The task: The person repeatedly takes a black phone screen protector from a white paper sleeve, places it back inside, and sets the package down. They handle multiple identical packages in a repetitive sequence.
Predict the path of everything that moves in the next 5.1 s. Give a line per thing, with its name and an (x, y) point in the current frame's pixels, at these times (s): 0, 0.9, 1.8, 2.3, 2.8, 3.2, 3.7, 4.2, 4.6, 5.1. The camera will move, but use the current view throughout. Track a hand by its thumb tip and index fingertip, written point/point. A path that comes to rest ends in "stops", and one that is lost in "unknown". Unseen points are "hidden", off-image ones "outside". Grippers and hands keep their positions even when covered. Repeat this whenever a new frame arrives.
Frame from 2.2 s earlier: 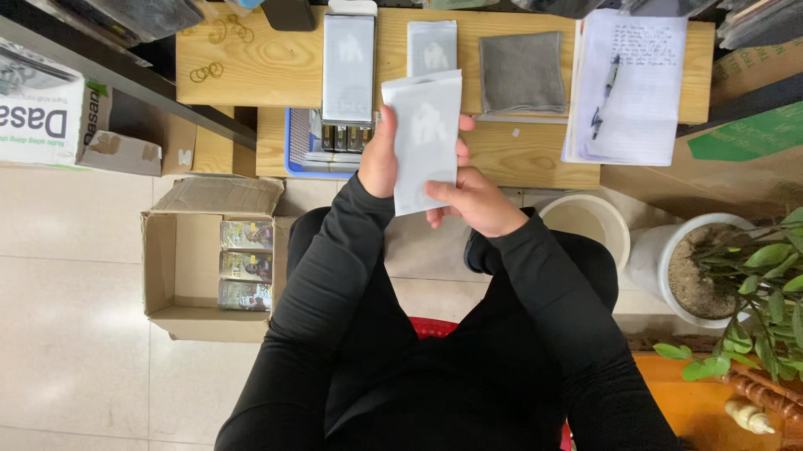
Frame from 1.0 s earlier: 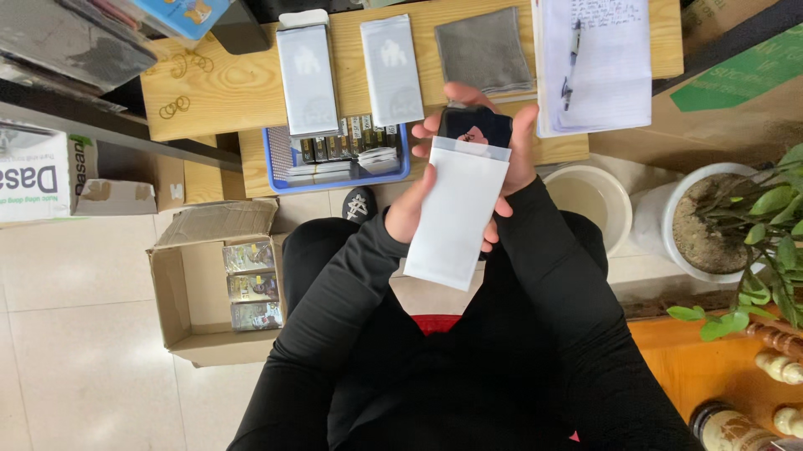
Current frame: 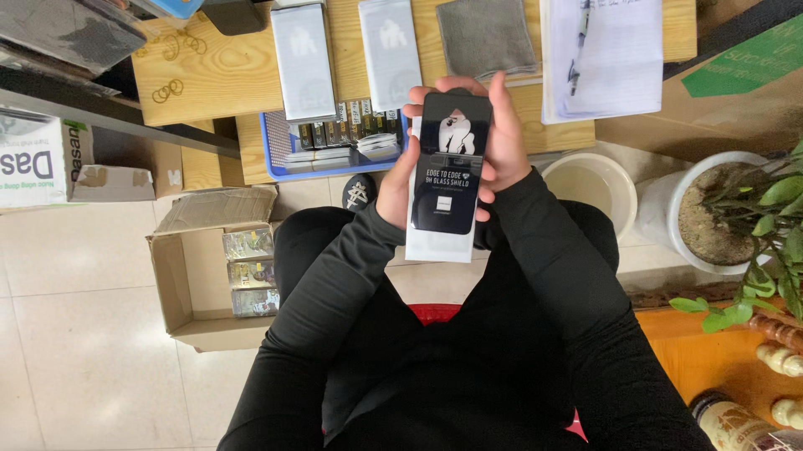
white paper sleeve: (440, 194) (381, 144) (401, 162) (363, 137) (362, 137) (395, 154) (415, 164) (367, 140) (412, 167) (398, 160)
black screen protector: (449, 163) (385, 144) (403, 161) (366, 133) (367, 133) (394, 149) (420, 166) (374, 134) (422, 165) (405, 157)
left hand: (412, 143)/(487, 173) (345, 103)/(389, 88) (374, 118)/(429, 143) (318, 97)/(383, 90) (319, 96)/(388, 89) (358, 108)/(405, 98) (401, 131)/(422, 121) (326, 101)/(392, 88) (399, 134)/(407, 116) (373, 123)/(428, 120)
right hand: (501, 80)/(446, 93) (398, 200)/(367, 146) (437, 170)/(401, 119) (390, 257)/(349, 210) (386, 253)/(345, 217) (406, 208)/(366, 164) (439, 161)/(418, 94) (388, 227)/(351, 178) (425, 181)/(396, 114) (436, 161)/(420, 91)

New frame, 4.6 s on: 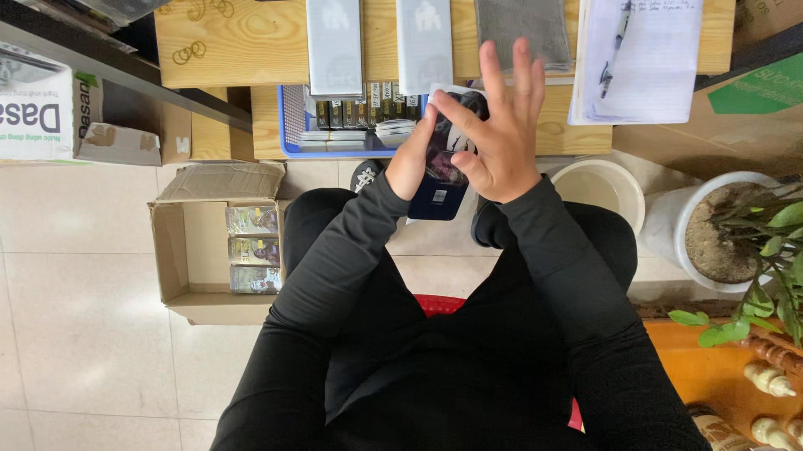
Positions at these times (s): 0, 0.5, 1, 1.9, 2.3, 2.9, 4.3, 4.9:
white paper sleeve: (438, 155) (430, 146) (422, 126) (362, 97) (367, 96) (370, 100) (420, 133) (429, 126)
black screen protector: (448, 154) (437, 143) (429, 139) (368, 98) (371, 95) (370, 97) (439, 134) (443, 133)
left hand: (431, 119)/(436, 103) (410, 105)/(463, 108) (392, 94)/(450, 92) (316, 65)/(379, 43) (305, 69)/(342, 42) (306, 73)/(345, 45) (418, 93)/(445, 64) (451, 113)/(438, 59)
right hand: (460, 168)/(435, 98) (474, 149)/(465, 75) (472, 147)/(465, 74) (448, 192)/(413, 138) (438, 204)/(406, 146) (445, 184)/(428, 120) (457, 173)/(426, 130) (449, 138)/(460, 78)

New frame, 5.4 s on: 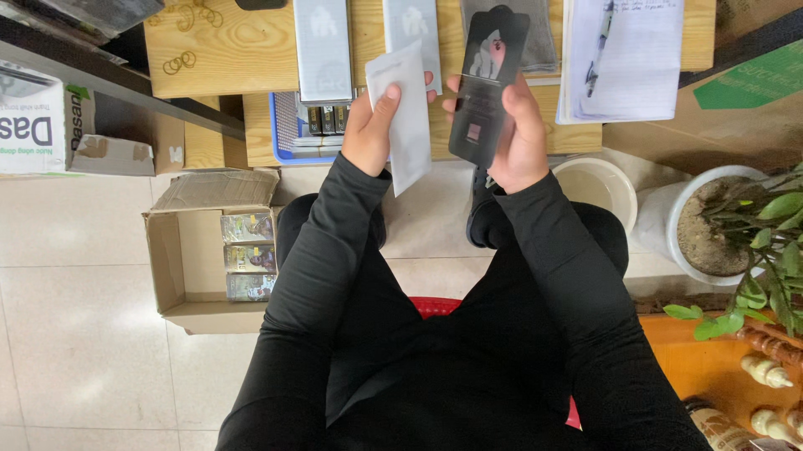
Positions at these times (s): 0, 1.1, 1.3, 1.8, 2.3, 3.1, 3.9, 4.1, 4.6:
white paper sleeve: (403, 116) (413, 125) (415, 124) (414, 124) (413, 124) (416, 100) (439, 130) (433, 118) (431, 121)
black screen protector: (488, 86) (474, 99) (474, 99) (474, 99) (475, 101) (503, 88) (525, 74) (550, 68) (519, 80)
left hand: (395, 92)/(423, 78) (435, 119)/(438, 119) (436, 118)/(438, 118) (435, 116)/(433, 125) (438, 120)/(438, 120) (417, 98)/(396, 127) (439, 113)/(441, 112) (438, 116)/(438, 118) (443, 119)/(443, 117)
right hand: (506, 95)/(483, 64) (511, 99)/(470, 64) (512, 97)/(468, 65) (510, 96)/(469, 68) (512, 102)/(469, 68) (512, 114)/(515, 45) (545, 75)/(548, 33) (551, 76)/(585, 35) (530, 73)/(582, 42)

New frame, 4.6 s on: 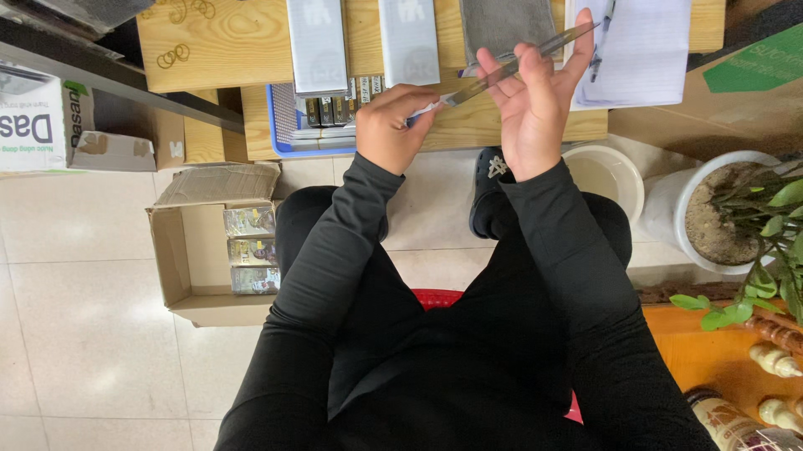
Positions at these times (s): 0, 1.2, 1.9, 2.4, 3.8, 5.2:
white paper sleeve: (427, 110) (424, 128) (437, 121) (434, 137) (457, 111) (314, 38)
black screen protector: (517, 65) (432, 83) hidden hidden hidden hidden
left hand: (439, 108)/(439, 105) (432, 99)/(432, 103) (447, 132)/(445, 116) (448, 137)/(447, 121) (446, 112)/(446, 108) (299, 51)/(284, 11)
right hand: (528, 57)/(584, 22) (433, 127)/(441, 75) (454, 116)/(466, 54) (454, 115)/(452, 97) (461, 93)/(449, 99) (444, 184)/(414, 151)

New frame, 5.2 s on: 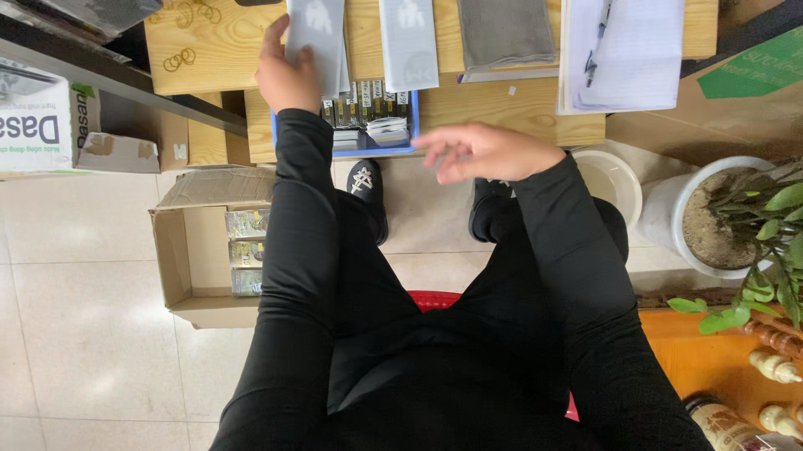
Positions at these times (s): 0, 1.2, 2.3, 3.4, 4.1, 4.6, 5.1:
white paper sleeve: (316, 41) (319, 19) (315, 29) stops
white paper sleeve: (409, 36) (409, 36) (403, 38) (372, 88) (359, 79) (396, 93) (397, 92)
left hand: (301, 53)/(288, 15) (336, 82)/(350, 56) (356, 101)/(352, 131) (315, 85)/(371, 40) (299, 55)/(384, 34) (353, 66)/(433, 71) (355, 63)/(445, 91)
right hand: (442, 183)/(413, 150) (520, 107)/(522, 112) (426, 76)/(438, 88) (464, 95)/(428, 116) (462, 115)/(466, 158) (407, 149)/(404, 158) (406, 160)/(400, 159)

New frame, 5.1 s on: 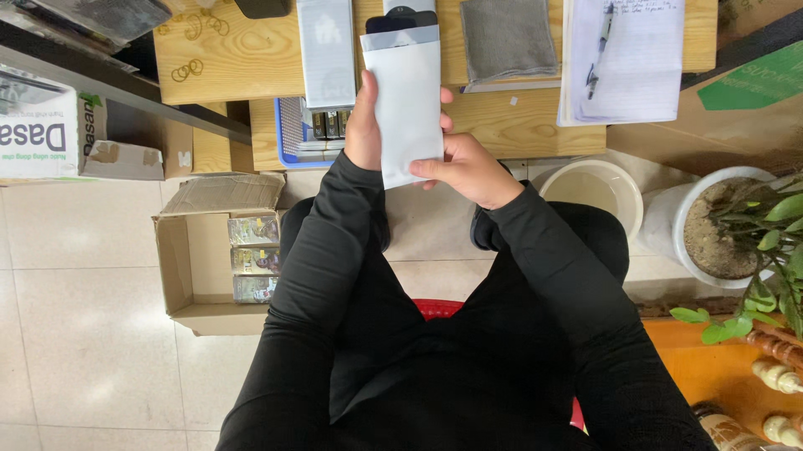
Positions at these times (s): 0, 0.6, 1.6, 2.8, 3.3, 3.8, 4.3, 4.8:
white paper sleeve: (406, 108) (418, 119) (469, 178) (453, 156) (433, 135) (380, 106) (420, 134) (421, 122)
black screen protector: (401, 21) (419, 31) (492, 102) (452, 153) (437, 136) (386, 108) (426, 135) (424, 126)
left hand: (364, 78)/(452, 104) (389, 86)/(445, 91) (453, 142)/(509, 161) (428, 114)/(488, 130) (407, 102)/(458, 96) (341, 75)/(405, 70) (391, 96)/(443, 92) (390, 89)/(444, 87)
right hand: (412, 171)/(406, 170) (482, 105)/(483, 121) (529, 94)/(476, 72) (492, 73)/(445, 89) (464, 115)/(455, 64) (393, 210)/(369, 165) (439, 174)/(409, 125) (456, 158)/(443, 90)

